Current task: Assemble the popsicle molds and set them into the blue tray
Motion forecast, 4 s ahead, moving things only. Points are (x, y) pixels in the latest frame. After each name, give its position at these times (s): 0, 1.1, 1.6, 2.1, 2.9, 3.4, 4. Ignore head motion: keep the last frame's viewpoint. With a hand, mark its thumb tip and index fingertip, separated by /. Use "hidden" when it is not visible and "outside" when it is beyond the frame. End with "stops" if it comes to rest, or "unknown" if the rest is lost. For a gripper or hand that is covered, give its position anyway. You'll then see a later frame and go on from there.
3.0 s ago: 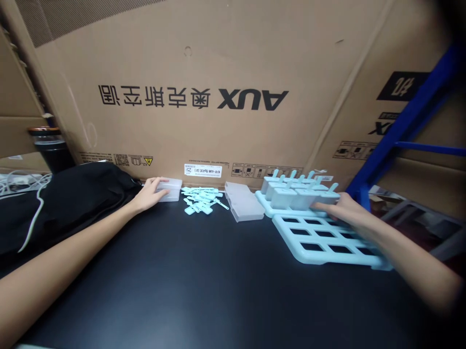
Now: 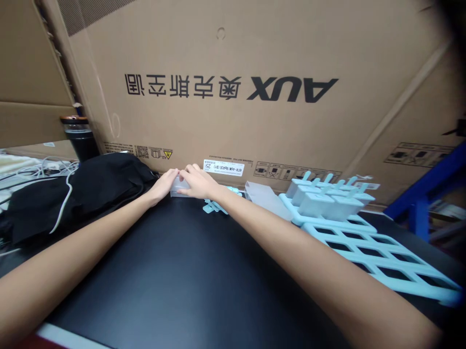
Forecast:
translucent popsicle mold: (339, 210) hidden hidden (363, 195) (240, 175) (238, 179) (225, 194)
blue popsicle stick lid: (346, 199) hidden hidden (363, 182) (234, 174) hidden hidden
left hand: (177, 169)/(183, 176) (216, 217)/(214, 218) (218, 217)/(221, 217) (250, 221)/(249, 213) (229, 226)/(227, 215) stops

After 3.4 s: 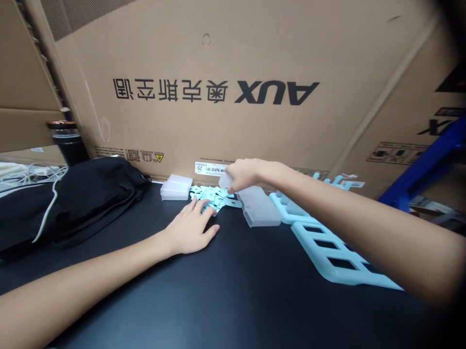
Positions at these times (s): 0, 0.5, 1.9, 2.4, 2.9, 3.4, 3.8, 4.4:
translucent popsicle mold: (227, 181) (214, 197) (175, 204) stops
translucent popsicle mold: (299, 206) (299, 206) (299, 206) (300, 204) (301, 205) (317, 196) (245, 182) (228, 180)
blue popsicle stick lid: (303, 194) (303, 194) (303, 194) (303, 194) (303, 194) (315, 184) (235, 176) hidden
left hand: (217, 227)/(215, 216) (217, 227)/(215, 215) (166, 209)/(172, 209) (171, 210)/(177, 207) (171, 211)/(178, 210) (171, 211)/(177, 211) (170, 210)/(177, 209) (169, 210)/(173, 202)
right hand: (228, 194)/(231, 182) (223, 208)/(221, 200) (312, 198)/(324, 197) (284, 208)/(307, 219) (285, 208)/(307, 221) (302, 202)/(316, 198) (243, 191)/(250, 176) (220, 188)/(231, 176)

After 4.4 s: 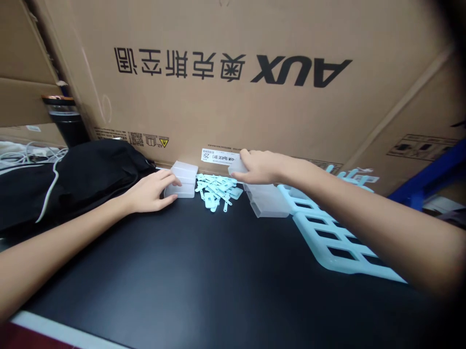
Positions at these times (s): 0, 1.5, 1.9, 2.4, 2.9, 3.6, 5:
translucent popsicle mold: (238, 169) (185, 173) stops
translucent popsicle mold: hidden hidden (355, 195) hidden hidden (244, 164) (198, 161)
blue popsicle stick lid: hidden hidden (360, 185) hidden hidden (246, 202) (246, 202)
left hand: (175, 197)/(179, 188) (171, 195)/(170, 188) (171, 194)/(170, 189) (171, 195)/(171, 189) (174, 198)/(175, 188) (174, 199)/(176, 185) (260, 267)/(257, 271)

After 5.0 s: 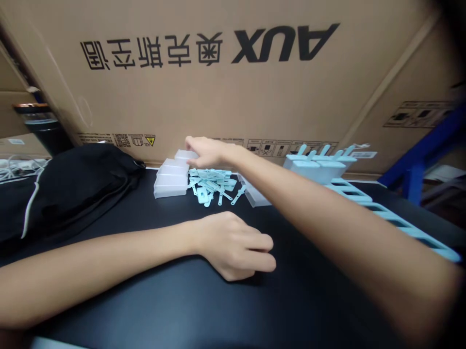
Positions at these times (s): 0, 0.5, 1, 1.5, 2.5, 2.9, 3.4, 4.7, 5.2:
translucent popsicle mold: (186, 156) (174, 161) stops
translucent popsicle mold: (329, 174) (329, 174) (326, 173) (324, 173) (333, 167) (373, 139) (245, 156) (252, 159) (250, 164)
blue popsicle stick lid: (332, 163) (332, 163) (330, 163) (328, 163) (339, 156) (375, 124) (237, 155) hidden hidden
left hand: (254, 259)/(251, 263) (251, 260)/(250, 262) (246, 238)/(248, 239) (237, 212)/(240, 208) (238, 212)/(235, 208) (234, 214)/(230, 208) (230, 215)/(226, 210) stops
right hand: (189, 164)/(188, 152) (172, 165)/(177, 157) (313, 148)/(318, 137) (311, 177)/(326, 183) (318, 171)/(335, 169) (351, 147)/(356, 135) (235, 165)/(244, 148) (251, 168)/(248, 155) (252, 168)/(247, 160)

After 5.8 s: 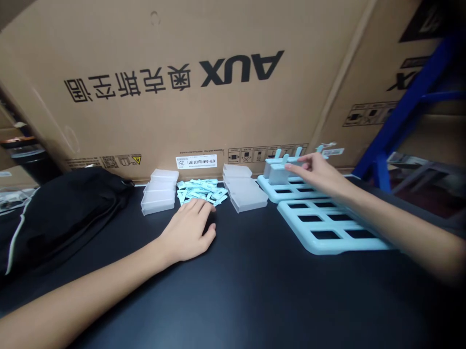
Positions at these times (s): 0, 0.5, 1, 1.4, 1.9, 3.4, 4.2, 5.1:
translucent popsicle mold: (279, 174) (277, 176) (278, 174) (277, 175) (281, 170) (271, 162) (240, 178) (240, 179)
blue popsicle stick lid: (281, 164) (280, 165) (280, 165) (279, 166) (265, 166) hidden hidden hidden
left hand: (213, 225)/(215, 215) (214, 225)/(216, 219) (214, 225)/(216, 218) (213, 225)/(214, 218) (221, 215)/(221, 206) (217, 216)/(217, 207) stops
right hand: (283, 167)/(297, 164) (265, 182)/(286, 190) (265, 181)/(287, 190) (265, 182)/(285, 187) (270, 178)/(282, 172) (260, 164)/(268, 159) (238, 185)/(238, 174) (263, 194)/(256, 190)

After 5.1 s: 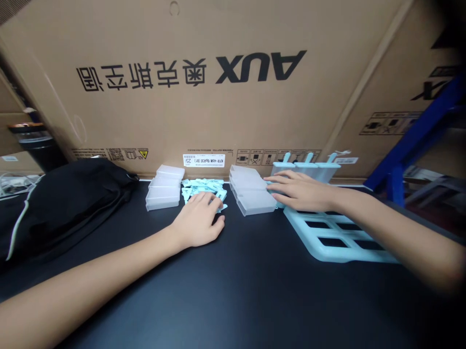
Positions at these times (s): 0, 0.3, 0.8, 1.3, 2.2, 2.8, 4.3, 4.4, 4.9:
blue popsicle stick lid: hidden hidden hidden (286, 213) (248, 253) (236, 252) (204, 166) hidden hidden
left hand: (223, 216)/(221, 210) (223, 217)/(221, 210) (223, 217)/(221, 210) (223, 217)/(221, 210) (227, 217)/(227, 211) (222, 223)/(217, 223) (233, 253)/(227, 252) (232, 245)/(226, 244) (226, 234)/(222, 233)
right hand: (272, 198)/(264, 193) (273, 202)/(266, 198) (274, 206)/(267, 200) (281, 211)/(279, 210) (269, 262)/(265, 269) (256, 261)/(248, 268) (202, 172)/(202, 166) (204, 170)/(198, 160) (330, 165)/(327, 159)

